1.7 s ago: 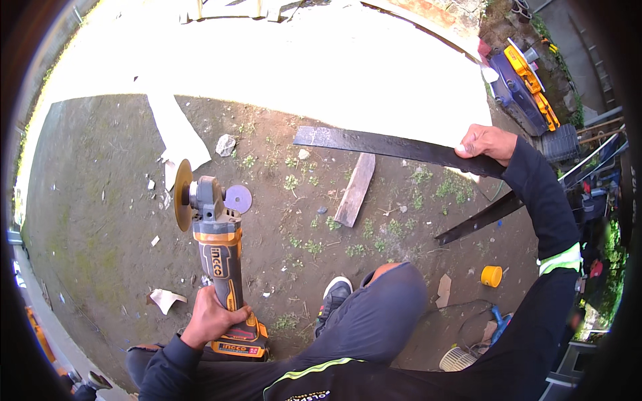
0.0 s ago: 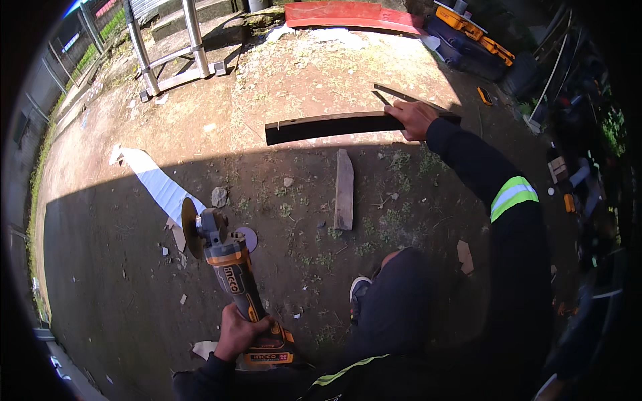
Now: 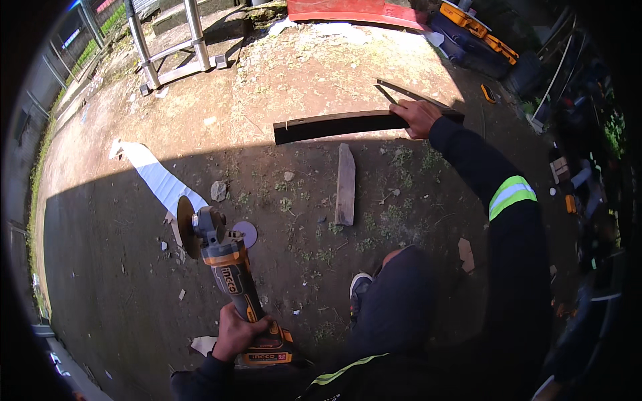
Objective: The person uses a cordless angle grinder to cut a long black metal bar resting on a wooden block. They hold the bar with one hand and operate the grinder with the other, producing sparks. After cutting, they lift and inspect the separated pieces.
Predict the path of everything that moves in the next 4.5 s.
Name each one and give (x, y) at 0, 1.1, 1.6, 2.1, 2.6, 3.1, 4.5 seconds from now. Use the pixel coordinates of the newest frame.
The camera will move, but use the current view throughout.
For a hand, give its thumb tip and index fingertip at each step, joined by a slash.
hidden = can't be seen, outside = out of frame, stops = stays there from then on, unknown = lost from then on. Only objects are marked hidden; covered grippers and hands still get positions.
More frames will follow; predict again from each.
orange and grey cordless angle grinder: (234, 279) (238, 285) (231, 296) (233, 303) (237, 294) (273, 256) (335, 89)
L-shaped black metal bar: (379, 120) (361, 109) (341, 155) (336, 162) (331, 165) (325, 165) (347, 168)
left hand: (270, 319)/(261, 319) (279, 321)/(272, 321) (274, 326)/(271, 326) (279, 330)/(274, 330) (281, 320)/(276, 320) (301, 294)/(287, 295) (326, 113)/(315, 118)
right hand: (407, 123)/(391, 108) (408, 94)/(392, 94) (366, 140)/(367, 147) (347, 150)/(342, 150) (348, 151)/(344, 150) (338, 158)/(334, 147) (339, 76)/(332, 87)

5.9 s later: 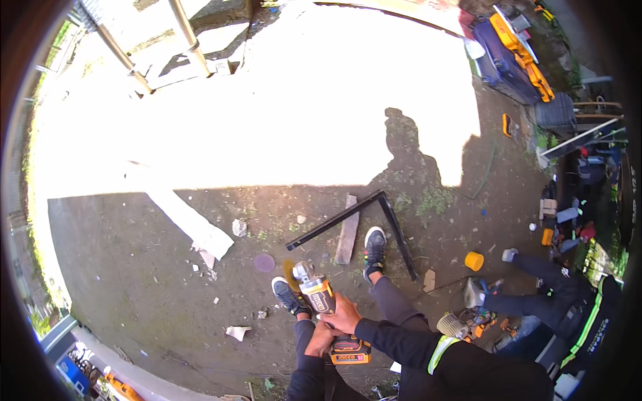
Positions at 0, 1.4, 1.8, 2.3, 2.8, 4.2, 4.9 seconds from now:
orange and grey cordless angle grinder: (323, 304) (303, 323) (299, 332) (293, 332) (312, 318) (282, 255) (291, 268)
L-shaped black metal bar: (357, 207) (359, 224) (375, 234) (377, 215) (412, 165) (382, 189) (366, 196)
left hand: (346, 332)/(342, 314) (339, 332)/(329, 324) (331, 344)/(323, 336) (318, 344)/(317, 340) (342, 329)/(340, 326) (292, 278)/(287, 273) (300, 291)/(294, 286)
right hand: (320, 316)/(329, 298) (383, 220)/(380, 215) (423, 250)/(409, 232) (422, 223)/(408, 208) (458, 171)/(446, 155) (406, 201)/(404, 190) (369, 203)/(369, 188)

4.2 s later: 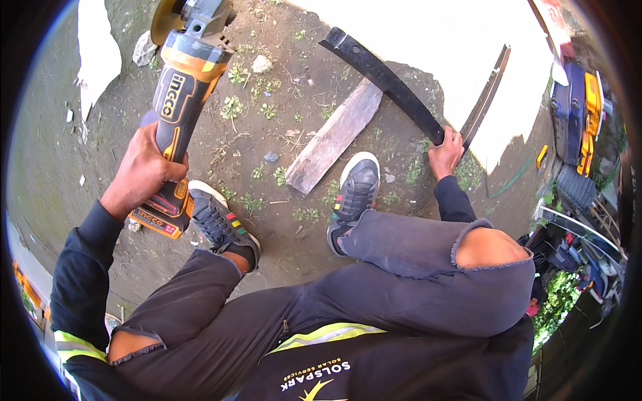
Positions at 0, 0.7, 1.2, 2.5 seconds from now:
orange and grey cordless angle grinder: (181, 105) (188, 145) (212, 156) (166, 110)
L-shaped black metal bar: (411, 105) (399, 90) (466, 37) (593, 91)
left hand: (177, 171)/(172, 153) (186, 208)/(178, 191) (205, 215)/(196, 193) (205, 172)/(194, 129)
right hand: (434, 143)/(442, 126) (398, 103)/(409, 82) (478, 50)/(499, 64) (612, 128)/(581, 96)

